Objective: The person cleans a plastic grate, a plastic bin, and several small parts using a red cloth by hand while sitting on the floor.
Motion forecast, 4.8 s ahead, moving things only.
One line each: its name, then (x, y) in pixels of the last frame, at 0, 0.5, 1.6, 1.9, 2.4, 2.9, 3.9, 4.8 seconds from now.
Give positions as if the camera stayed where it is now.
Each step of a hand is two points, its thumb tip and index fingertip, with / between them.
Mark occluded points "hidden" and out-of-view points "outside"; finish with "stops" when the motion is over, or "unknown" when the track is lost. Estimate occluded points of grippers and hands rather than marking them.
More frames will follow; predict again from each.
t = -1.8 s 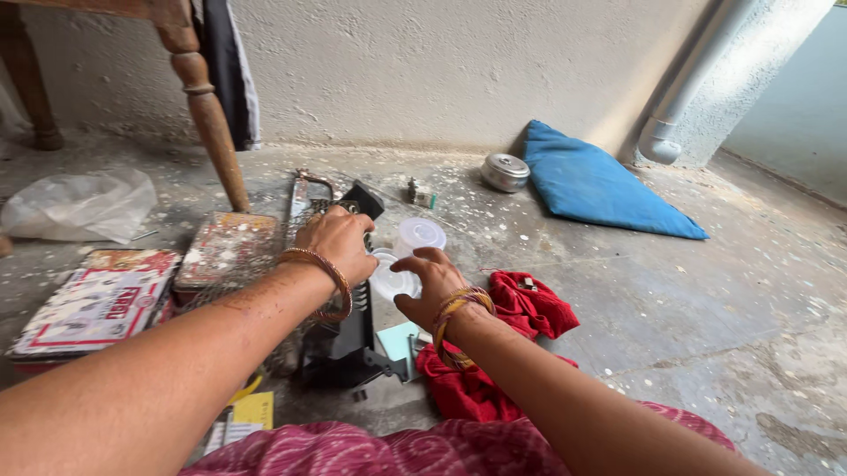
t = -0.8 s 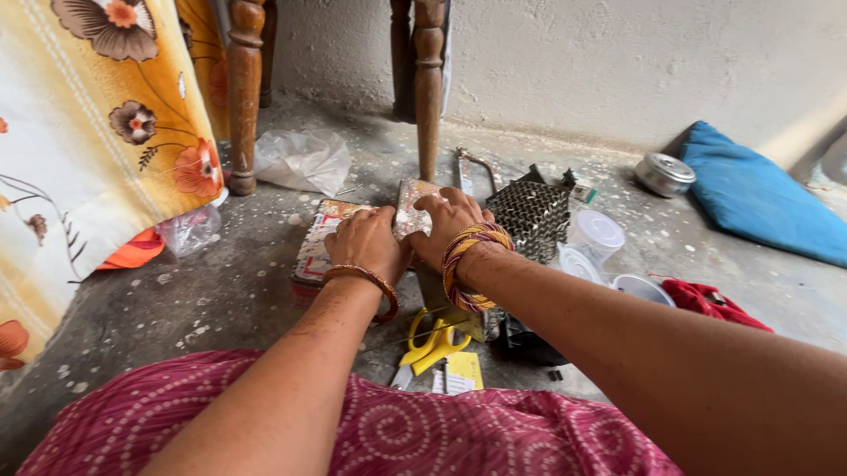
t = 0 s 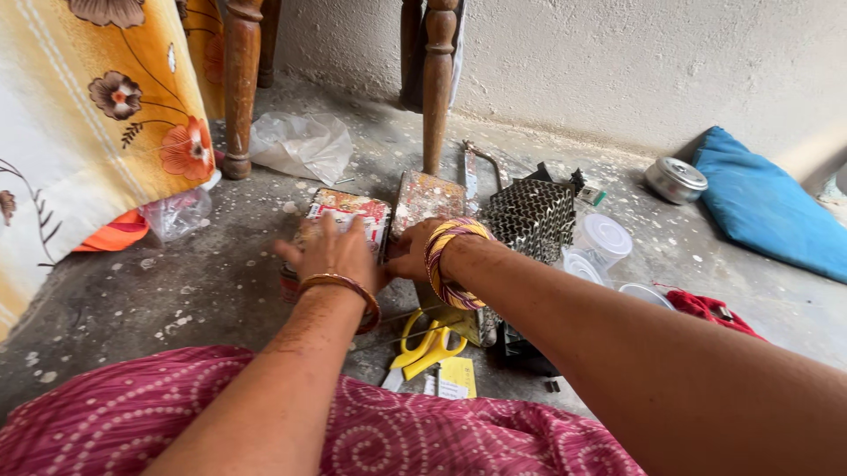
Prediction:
clear round plastic lid: (582, 270) (582, 270) (582, 270) (582, 270) (575, 279) (558, 289) (589, 266) (624, 255)
clear plastic tub with small parts: (643, 297) (643, 297) (643, 297) (636, 303) (625, 313) (627, 312) (668, 288) (655, 300)
left hand: (361, 252)/(356, 216) (392, 283)/(309, 216) (458, 228)/(441, 195) (558, 291)/(556, 262) (571, 339)/(581, 303) (566, 343)/(563, 321) (600, 283)/(531, 241) (631, 245)/(613, 269)
right hand: (389, 270)/(403, 257) (394, 282)/(402, 260) (531, 229)/(534, 197) (554, 284)/(579, 252) (594, 344)/(601, 296) (589, 344)/(591, 305) (633, 304)/(623, 288) (625, 306)/(621, 297)

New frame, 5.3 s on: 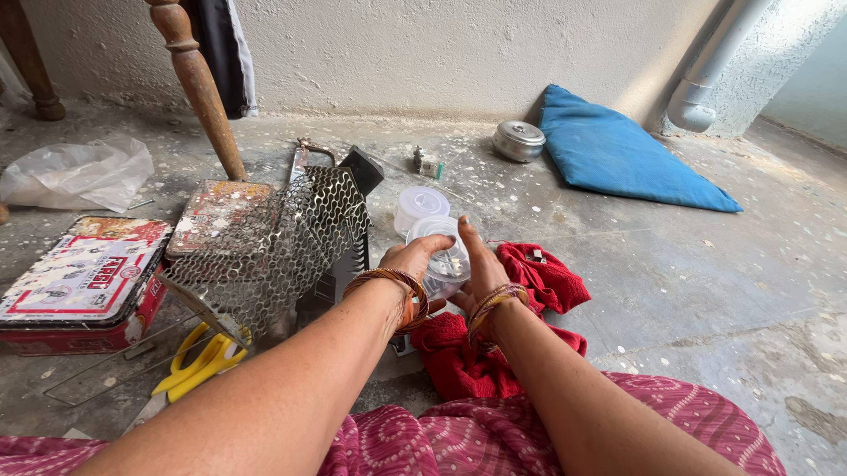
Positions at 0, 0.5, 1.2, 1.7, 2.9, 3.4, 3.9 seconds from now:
red cloth: (496, 331) (496, 331) (496, 331) (504, 330) (228, 258) (164, 291) (215, 256)
clear round plastic lid: (439, 246) (452, 263) (425, 255) (412, 251) stops
clear plastic tub with small parts: (442, 268) (450, 280) (427, 273) (416, 272) stops
left hand: (449, 238)/(446, 253) (448, 223)/(427, 269) (433, 254)/(406, 267) (420, 340)/(388, 288) (190, 260)/(170, 244) (196, 259)/(191, 269) (188, 259)/(193, 250)
right hand: (454, 232)/(467, 234) (469, 222)/(441, 254) (445, 267)/(466, 251) (467, 330)/(490, 301) (188, 259)/(219, 226) (208, 245)/(229, 216) (246, 117)/(286, 106)

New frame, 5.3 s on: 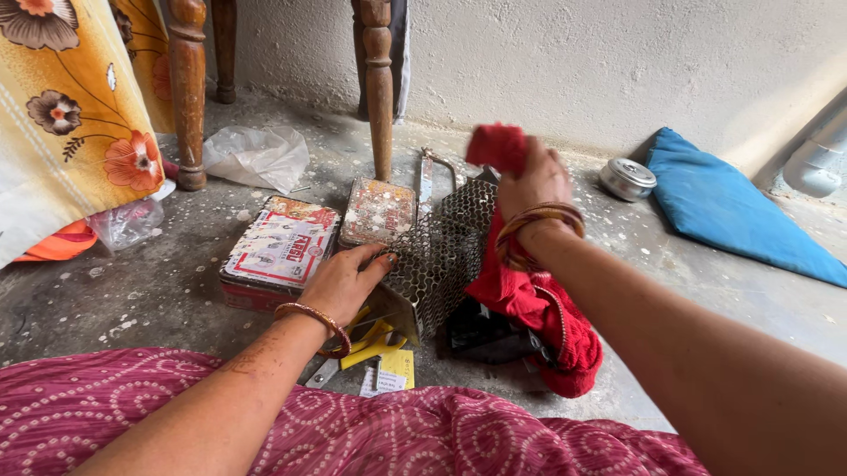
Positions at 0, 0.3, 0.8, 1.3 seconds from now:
red cloth: (529, 280) (503, 294) (568, 301) (642, 296)
left hand: (390, 260)/(379, 249) (386, 262)/(377, 250) (423, 235)/(404, 211) (558, 318)/(523, 314)
right hand: (508, 177)/(512, 163) (485, 222)/(489, 200) (624, 246)/(643, 235) (774, 254)/(821, 249)

